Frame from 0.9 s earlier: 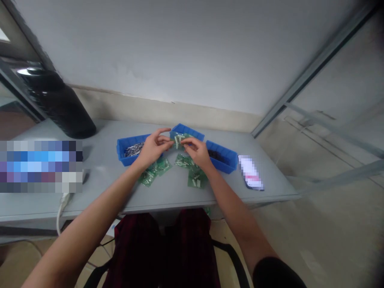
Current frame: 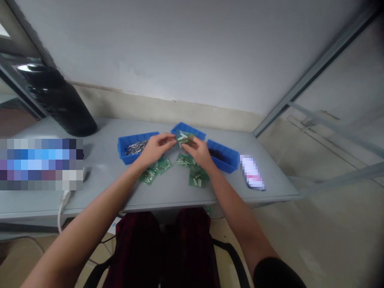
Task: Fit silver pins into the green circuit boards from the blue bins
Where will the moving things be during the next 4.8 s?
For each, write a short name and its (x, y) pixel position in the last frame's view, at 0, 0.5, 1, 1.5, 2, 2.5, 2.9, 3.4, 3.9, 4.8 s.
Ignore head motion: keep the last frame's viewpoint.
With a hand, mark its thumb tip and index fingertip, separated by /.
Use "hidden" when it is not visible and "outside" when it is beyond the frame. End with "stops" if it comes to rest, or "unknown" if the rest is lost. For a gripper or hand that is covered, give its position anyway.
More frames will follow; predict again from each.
small green bag of silver pins: (183, 139) (181, 139) (178, 140) (178, 140) (190, 134) stops
small green bag of silver pins: (155, 169) (155, 169) (155, 169) (155, 169) (162, 167) (166, 159) (177, 143) stops
left hand: (177, 142)/(177, 137) (175, 142)/(173, 142) (175, 142)/(175, 137) (174, 140)/(174, 135) (171, 166)/(173, 161) (171, 153)/(174, 157) (173, 139)/(174, 135) (175, 142)/(175, 142) stops
right hand: (182, 146)/(181, 143) (185, 141)/(183, 146) (185, 143)/(181, 139) (185, 143)/(181, 142) (188, 138)/(192, 126) (183, 144)/(180, 141) (181, 145)/(183, 147) (177, 152)/(179, 153) (181, 144)/(186, 152) (181, 144)/(184, 152)

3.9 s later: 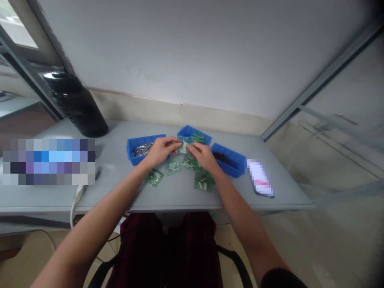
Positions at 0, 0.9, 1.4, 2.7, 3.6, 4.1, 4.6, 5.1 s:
small green bag of silver pins: (184, 146) (184, 147) (186, 144) (185, 140) (183, 138) stops
left hand: (182, 145)/(180, 147) (180, 143)/(181, 144) (180, 143)/(182, 141) (180, 144)/(180, 138) (180, 144)/(179, 140) (181, 144)/(180, 144) stops
right hand: (187, 146)/(192, 154) (188, 146)/(190, 154) (194, 141)/(188, 145) (188, 145)/(188, 144) (186, 143)/(187, 142) (188, 142)/(188, 142) (188, 142)/(188, 142) (186, 142)/(185, 139)

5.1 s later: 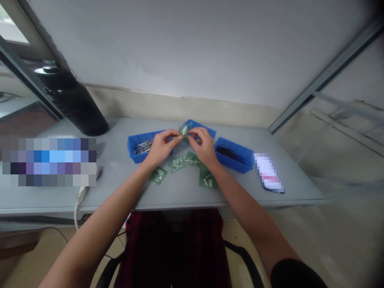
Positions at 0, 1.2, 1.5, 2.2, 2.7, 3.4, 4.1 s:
small green bag of silver pins: (185, 131) (186, 132) (183, 134) (188, 133) (193, 128) hidden hidden
small green bag of silver pins: (176, 164) (176, 164) (176, 164) (176, 164) (176, 164) (181, 159) (188, 139)
left hand: (183, 137)/(181, 138) (184, 138)/(182, 136) (183, 137)/(183, 137) (182, 137)/(181, 137) (181, 139)/(182, 136) (186, 159)/(188, 163) (183, 139)/(182, 137)
right hand: (188, 136)/(187, 134) (187, 136)/(193, 132) (181, 144)/(183, 135) (188, 136)/(189, 131) (199, 130)/(197, 132) (192, 135)/(187, 133) (190, 134)/(189, 135)

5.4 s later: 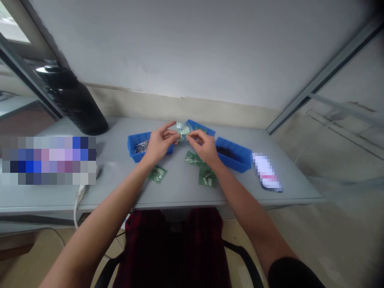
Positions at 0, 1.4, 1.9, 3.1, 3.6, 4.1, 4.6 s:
small green bag of silver pins: (183, 131) (184, 134) (186, 134) (198, 131) (195, 132) hidden hidden
small green bag of silver pins: (191, 158) (191, 158) (191, 158) (193, 157) (192, 159) (186, 145) (187, 133)
left hand: (181, 135)/(178, 124) (175, 134)/(179, 133) (179, 136)/(179, 128) (192, 161)/(194, 159) (188, 163)/(192, 159) (184, 142)/(185, 142) (181, 133)/(180, 133)
right hand: (187, 137)/(187, 137) (187, 135)/(190, 136) (188, 135)/(190, 136) (199, 133)/(199, 130) (195, 135)/(193, 128) (184, 140)/(184, 133) (189, 134)/(187, 135)

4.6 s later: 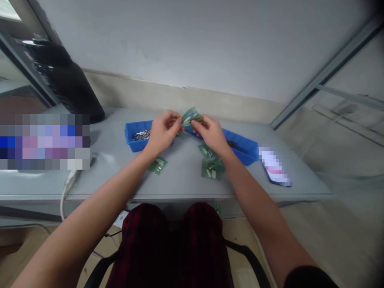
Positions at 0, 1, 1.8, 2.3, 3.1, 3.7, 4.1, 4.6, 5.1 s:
small green bag of silver pins: (190, 118) (186, 125) (188, 120) (189, 116) (190, 119) stops
left hand: (184, 118)/(182, 119) (180, 126)/(181, 128) (182, 120)/(184, 124) (184, 122)/(182, 113) (185, 127)/(187, 124) (181, 122)/(182, 111) (182, 125)/(184, 123) (180, 124)/(181, 123) (180, 114)/(181, 121)
right hand: (192, 121)/(190, 123) (190, 125)/(189, 127) (194, 121)/(190, 122) (197, 128)/(187, 124) (184, 131)/(185, 126) (193, 122)/(193, 131) (194, 121)/(195, 131) (193, 121)/(194, 130) (194, 122)/(187, 118)

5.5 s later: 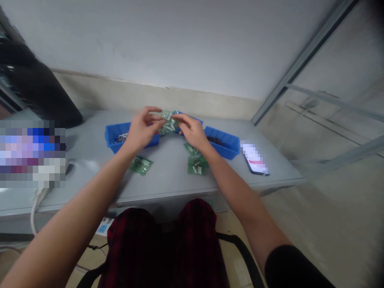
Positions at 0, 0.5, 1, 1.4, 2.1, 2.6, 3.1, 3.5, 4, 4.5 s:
left hand: (166, 122)/(162, 113) (166, 122)/(165, 116) (166, 124)/(166, 120) (168, 122)/(168, 122) (165, 122)/(164, 123) (164, 121)/(164, 121) (164, 120)/(165, 118) (166, 120)/(165, 118) (166, 124)/(163, 110) (167, 125)/(165, 111)
right hand: (180, 124)/(169, 119) (176, 123)/(171, 121) (169, 128)/(168, 120) (172, 126)/(169, 122) (172, 123)/(175, 131) (173, 121)/(177, 131) (175, 122)/(170, 119) (182, 119)/(171, 116) (173, 125)/(172, 121) (173, 126)/(173, 124)

